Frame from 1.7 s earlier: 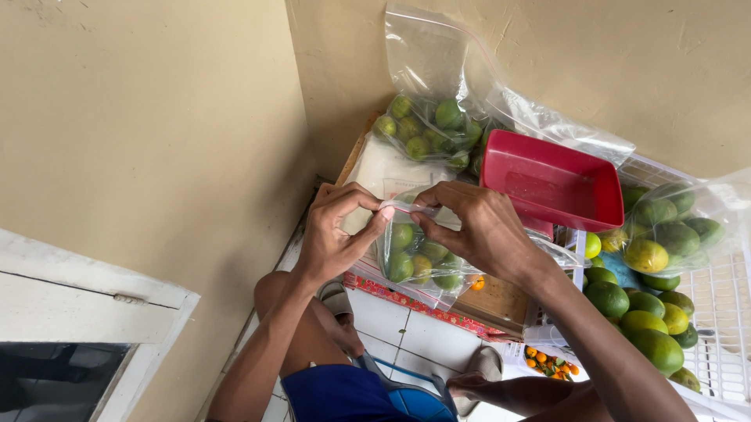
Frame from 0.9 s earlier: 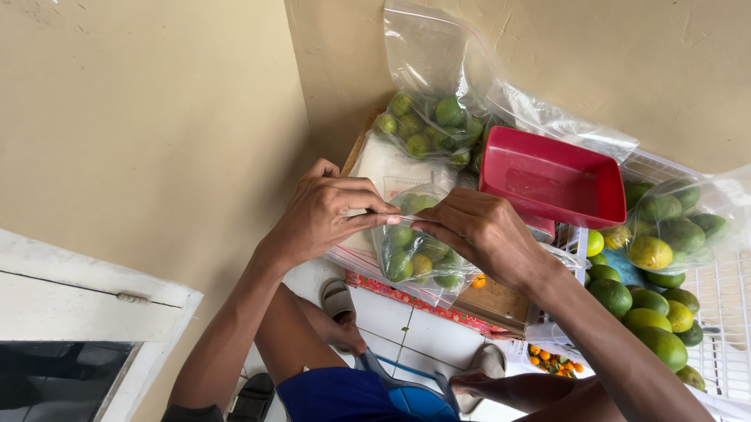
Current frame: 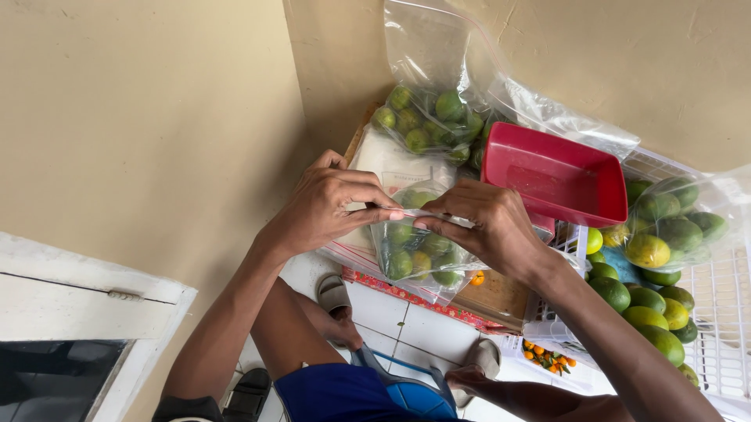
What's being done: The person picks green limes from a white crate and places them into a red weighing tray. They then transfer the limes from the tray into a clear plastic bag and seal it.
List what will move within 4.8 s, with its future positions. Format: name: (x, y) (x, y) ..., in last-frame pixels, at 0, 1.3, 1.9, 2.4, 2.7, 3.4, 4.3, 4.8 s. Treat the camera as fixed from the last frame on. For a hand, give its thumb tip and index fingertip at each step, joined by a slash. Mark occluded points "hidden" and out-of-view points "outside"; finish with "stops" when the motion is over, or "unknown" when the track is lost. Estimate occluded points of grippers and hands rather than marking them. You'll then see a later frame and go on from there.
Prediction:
right hand: (421, 219)/(421, 217) (419, 221)/(417, 217) (418, 217)/(416, 211) (408, 212)/(411, 209) (425, 212)/(427, 211) (442, 219)/(444, 215) (440, 225)/(434, 224) (442, 229)/(436, 224)

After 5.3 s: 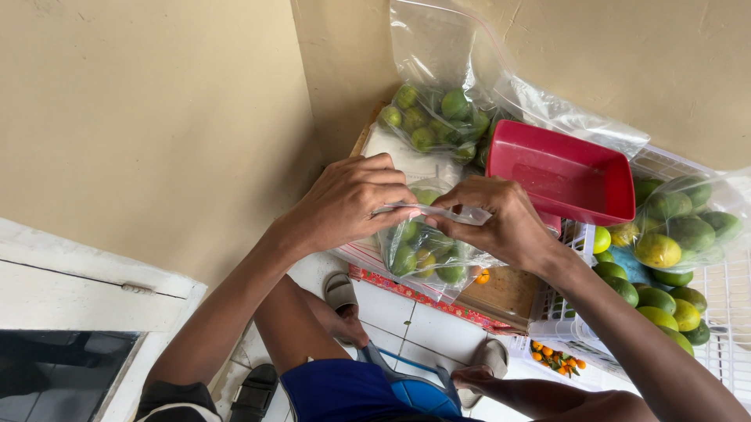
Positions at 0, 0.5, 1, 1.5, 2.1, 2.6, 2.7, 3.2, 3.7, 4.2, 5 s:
left hand: (415, 209)/(404, 212) (414, 209)/(405, 212) (420, 208)/(408, 212) (419, 211)/(411, 213) (419, 214)/(410, 210) (414, 215)/(403, 217) (416, 218)/(405, 214) (431, 217)/(425, 215) stops
right hand: (433, 221)/(428, 212) (430, 215)/(430, 214) (431, 216)/(431, 214) (434, 220)/(438, 218) (441, 221)/(440, 218) (443, 223)/(444, 219) (441, 221)/(444, 218) (447, 220)/(450, 217) (452, 220)/(456, 218) (450, 218)/(452, 216) (450, 220)/(450, 219)

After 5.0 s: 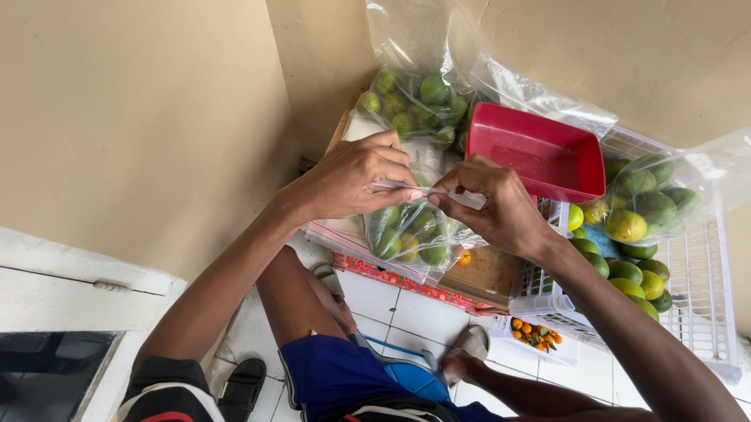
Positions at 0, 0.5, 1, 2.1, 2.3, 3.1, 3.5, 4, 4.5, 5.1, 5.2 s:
clear zip bag of green limes: (410, 220) (414, 222) (413, 224) (415, 221) (419, 220) (432, 219) (424, 218) (421, 217) (425, 218) stops
left hand: (414, 192)/(405, 199) (423, 192)/(409, 201) (414, 194)/(407, 193) (395, 188)/(388, 186) (393, 188)/(386, 183) (376, 174)/(369, 173) (384, 177)/(381, 176) (376, 181)/(371, 182) (378, 180)/(375, 178) (420, 201)/(420, 189) (412, 201)/(413, 193)
right hand: (434, 199)/(433, 198) (429, 205)/(431, 195) (433, 201)/(431, 193) (445, 202)/(451, 200) (465, 207)/(467, 206) (544, 231)/(526, 201) (439, 213)/(441, 185) (440, 201)/(438, 199) (440, 201)/(436, 197) (436, 210)/(430, 200) (437, 208)/(430, 200)

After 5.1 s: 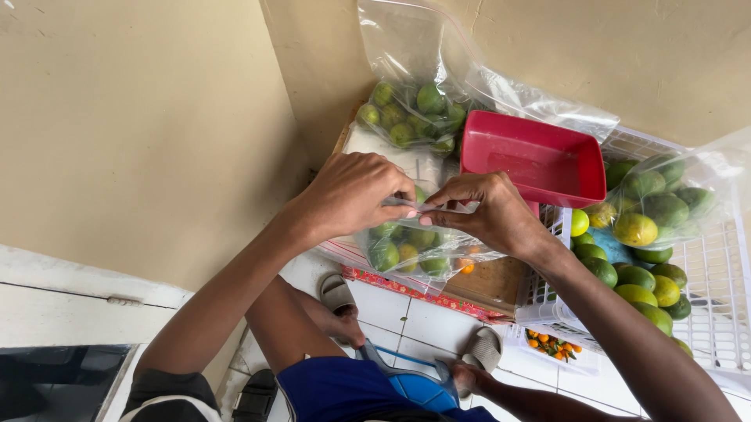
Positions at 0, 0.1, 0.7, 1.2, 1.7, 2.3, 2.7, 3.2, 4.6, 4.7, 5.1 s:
left hand: (407, 212)/(408, 200) (399, 212)/(401, 204) (403, 208)/(401, 214) (407, 215)/(395, 223) (403, 219)/(398, 229) (408, 218)/(401, 225) (410, 218)/(400, 224) (406, 218)/(405, 220) (370, 229)/(350, 229) (372, 229)/(351, 229) (365, 224)/(346, 225)
right hand: (424, 220)/(418, 211) (425, 218)/(418, 210) (423, 219)/(416, 213) (426, 225)/(423, 222) (428, 232)/(423, 232) (426, 226)/(425, 223) (422, 226)/(425, 225) (422, 227)/(425, 222) (426, 232)/(435, 236) (427, 234)/(436, 237) (442, 234)/(447, 240)

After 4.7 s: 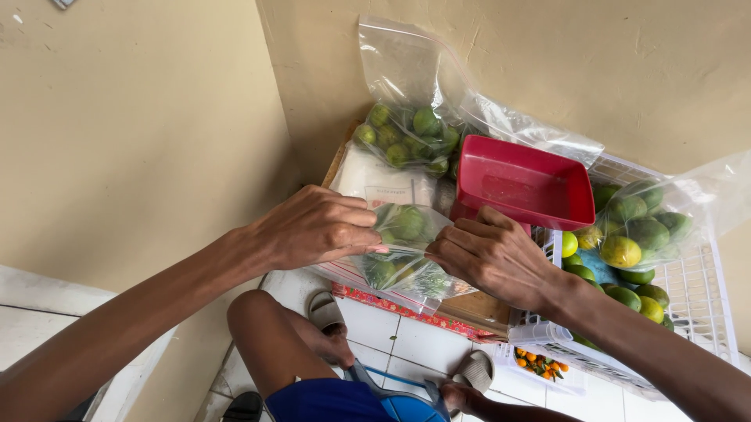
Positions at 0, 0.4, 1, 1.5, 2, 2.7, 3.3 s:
clear zip bag of green limes: (406, 252) (406, 252) (410, 252) (412, 252) (413, 251) (417, 253) (423, 252)
left hand: (380, 246)/(358, 246) (373, 241)/(353, 242) (371, 241)/(357, 242) (370, 240)/(355, 242) (367, 239)/(350, 245) (364, 238)/(338, 242) (356, 235)/(350, 238)
right hand: (434, 252)/(441, 256) (448, 253)/(452, 258) (470, 260)/(479, 269) (489, 264)/(497, 273) (504, 271)/(509, 278) (527, 283)/(523, 278) (546, 284)/(538, 280)

